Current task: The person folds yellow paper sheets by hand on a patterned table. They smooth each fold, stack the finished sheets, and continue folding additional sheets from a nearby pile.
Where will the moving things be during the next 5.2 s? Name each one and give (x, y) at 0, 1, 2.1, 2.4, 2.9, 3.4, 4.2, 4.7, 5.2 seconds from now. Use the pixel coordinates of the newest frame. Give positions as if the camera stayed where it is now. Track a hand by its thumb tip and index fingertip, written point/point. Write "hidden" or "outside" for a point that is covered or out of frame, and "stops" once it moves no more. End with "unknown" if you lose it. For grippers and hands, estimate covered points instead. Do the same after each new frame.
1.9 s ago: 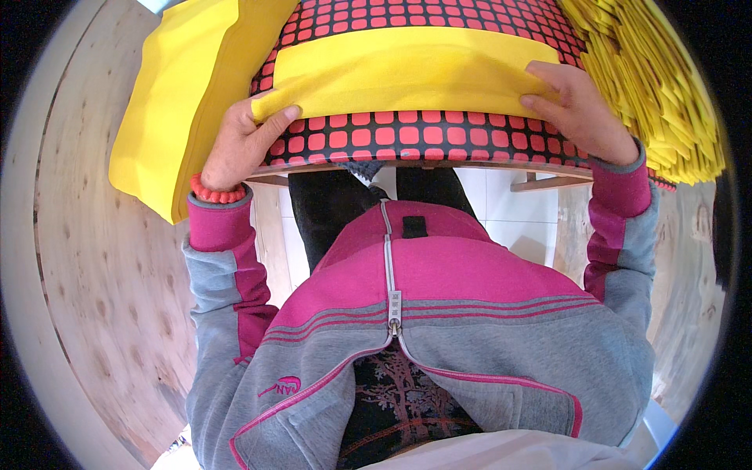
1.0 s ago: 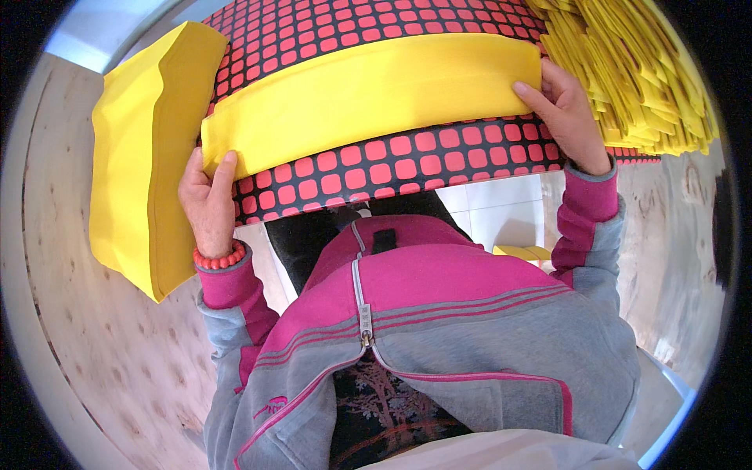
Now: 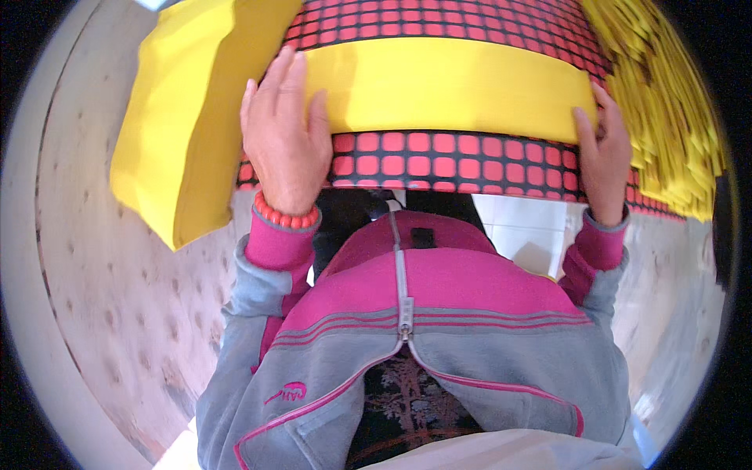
left hand: (325, 95)/(308, 55) (469, 110)/(466, 69) (476, 120)/(474, 71) (477, 121)/(477, 72) (466, 145)/(459, 86) (440, 118)/(431, 68) (443, 91)/(417, 41) (339, 90)/(308, 56) (414, 84)/(392, 36)
right hand: (579, 109)/(591, 87) (486, 137)/(498, 110) (554, 156)/(577, 140) (553, 144)/(577, 137) (505, 89)/(509, 61) (499, 92)/(507, 65) (431, 82)/(436, 56) (555, 87)/(562, 61) (516, 77)/(518, 46)

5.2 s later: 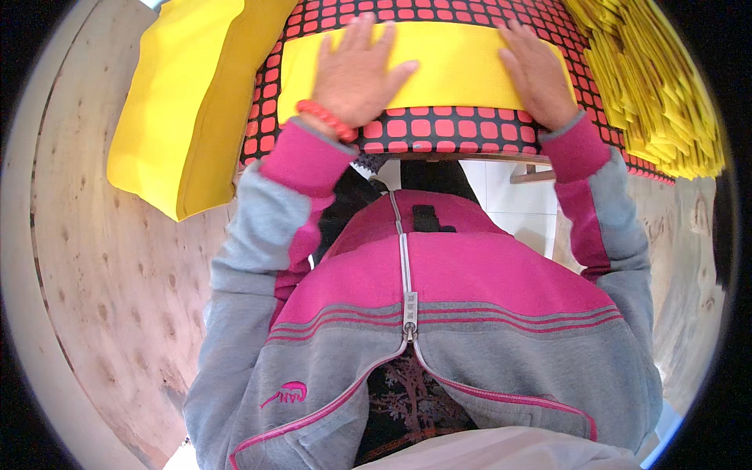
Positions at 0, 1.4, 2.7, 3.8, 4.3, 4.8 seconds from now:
folded yellow paper: (430, 63) (432, 72) (426, 16) (420, 40) (418, 46) (415, 51)
left hand: (408, 64)/(385, 23) (442, 162)/(464, 169) outside (389, 73)/(398, 74) (376, 85)/(359, 40) (406, 120)/(404, 63)
right hand: (501, 56)/(501, 29) (539, 69)/(546, 58) unknown

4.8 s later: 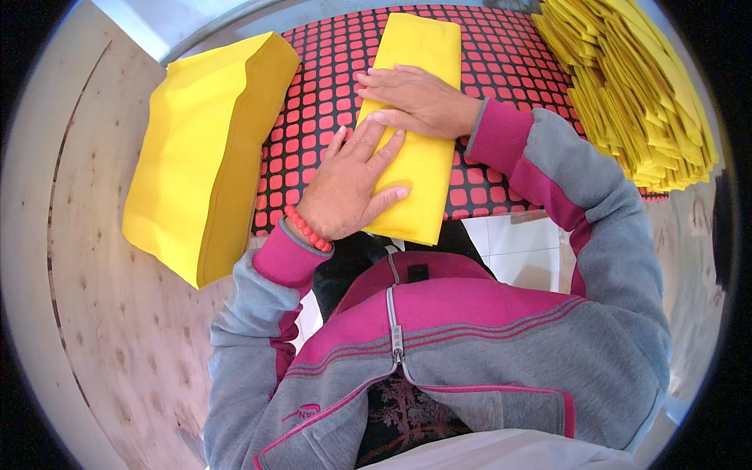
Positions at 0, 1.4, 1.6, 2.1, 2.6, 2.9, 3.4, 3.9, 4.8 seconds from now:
folded yellow paper: (411, 117) (411, 117) (411, 117) (411, 117) (411, 110) (435, 128) (469, 128) (508, 140) hidden
left hand: (402, 189)/(397, 133) (418, 240)/(434, 181) (387, 260)/(416, 236) (332, 238)/(313, 209) (361, 215)/(379, 187) (411, 232)/(422, 211) (489, 253)/(495, 243) (467, 279)/(462, 276) (439, 269)/(438, 262)
right hand: (379, 121)/(364, 92) (377, 65)/(370, 41) (376, 65)/(371, 42) (418, 17)/(411, 23) (437, 281)/(428, 284) (426, 265)/(408, 251) (501, 214)/(483, 191) (553, 218)/(554, 193) unknown

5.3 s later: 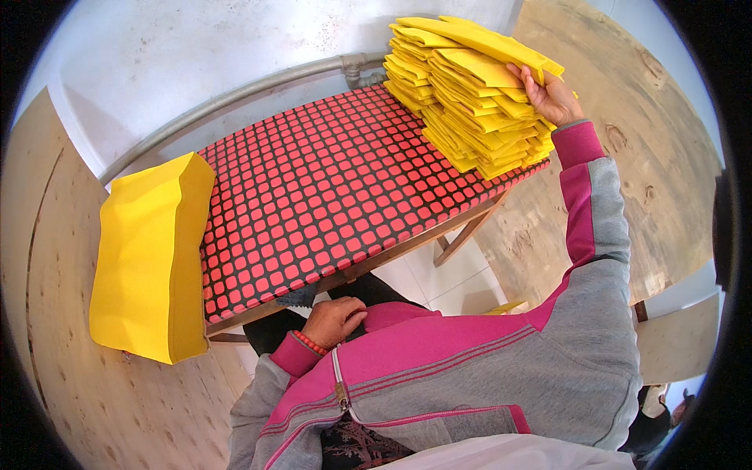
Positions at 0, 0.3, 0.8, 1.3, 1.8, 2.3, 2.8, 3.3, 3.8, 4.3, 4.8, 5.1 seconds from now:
folded yellow paper: (493, 45) (487, 45) (510, 67) (510, 67) (510, 67) (510, 67) (510, 67) (510, 67) hidden hidden hidden hidden
bunch of thin yellow paper sheets: (139, 256) (139, 256) (139, 256) (139, 256) (139, 256) (139, 256) (139, 256) (139, 256) (139, 256) (153, 275) (147, 277) (143, 273)
left hand: (365, 316)/(362, 310) (362, 316)/(361, 310) (354, 317)/(354, 311) (323, 325)/(322, 323) (287, 358)/(289, 357) (283, 357)/(286, 356) (284, 356)/(287, 356) (272, 368)/(272, 366) (144, 368)/(140, 354) (144, 341)/(144, 322) (160, 354)/(160, 345) (156, 345)/(156, 344)
right hand: (534, 64)/(515, 58) (546, 68)/(524, 69) (549, 143)/(535, 142) (384, 314)/(385, 316) (330, 297)/(329, 291) (291, 285)/(283, 278) (297, 290)/(288, 280) (328, 306)/(319, 301) (195, 336)/(182, 332) (183, 337)/(169, 336) (170, 331)/(167, 327) (171, 332)/(164, 324)

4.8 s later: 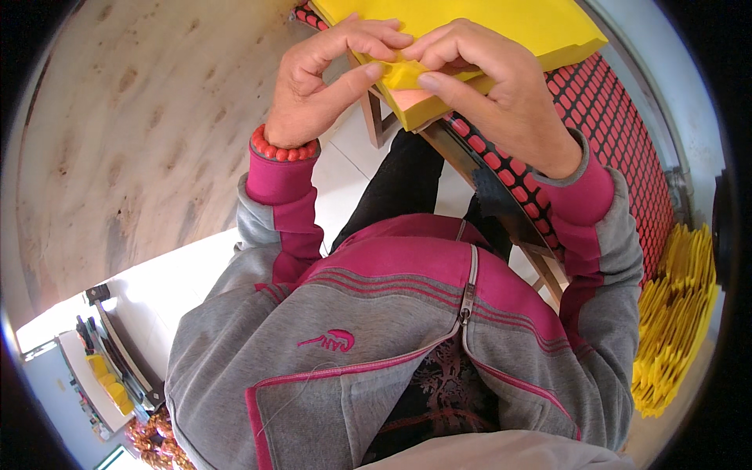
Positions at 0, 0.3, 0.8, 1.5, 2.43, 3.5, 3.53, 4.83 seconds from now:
left hand: (371, 66)/(387, 61) (385, 56)/(385, 55) (379, 55)/(383, 54) (379, 54)/(381, 42) (372, 55)/(379, 53) (364, 82)/(388, 60) (363, 82)/(388, 60) (370, 66)/(390, 57)
right hand: (432, 77)/(435, 69) (433, 79)/(442, 64) (430, 79)/(438, 66) (431, 89)/(438, 70) (430, 82)/(438, 69) (431, 87)/(444, 74) (432, 86)/(444, 74) (445, 79)/(450, 72)

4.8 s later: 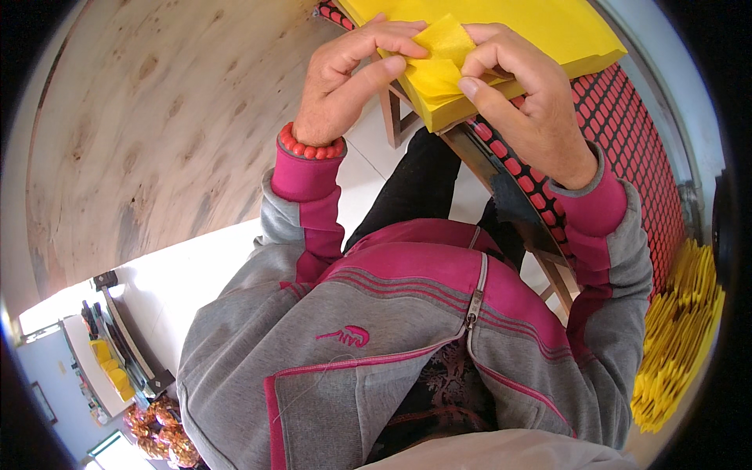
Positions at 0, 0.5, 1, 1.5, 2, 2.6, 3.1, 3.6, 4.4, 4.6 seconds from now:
bunch of thin yellow paper sheets: (488, 12) (436, 59) (441, 46) (472, 9) (470, 10) (468, 2) (478, 12) (478, 8) stops
left hand: (397, 65)/(417, 57) (376, 53)/(386, 42) (388, 60)/(404, 37) (413, 87)/(425, 66) (419, 88)/(433, 70) (420, 90)/(433, 70) (422, 81)/(427, 64) (413, 68)/(419, 63) (408, 62)/(418, 60) (412, 61)/(417, 60)
right hand: (472, 83)/(477, 76) (521, 105)/(523, 89) (505, 233)/(512, 215) (517, 215)/(519, 209) (501, 255)/(506, 249) (458, 84)/(473, 44) (461, 80)/(468, 67) (461, 72)/(469, 64) (451, 64)/(461, 57) (449, 64)/(461, 59)

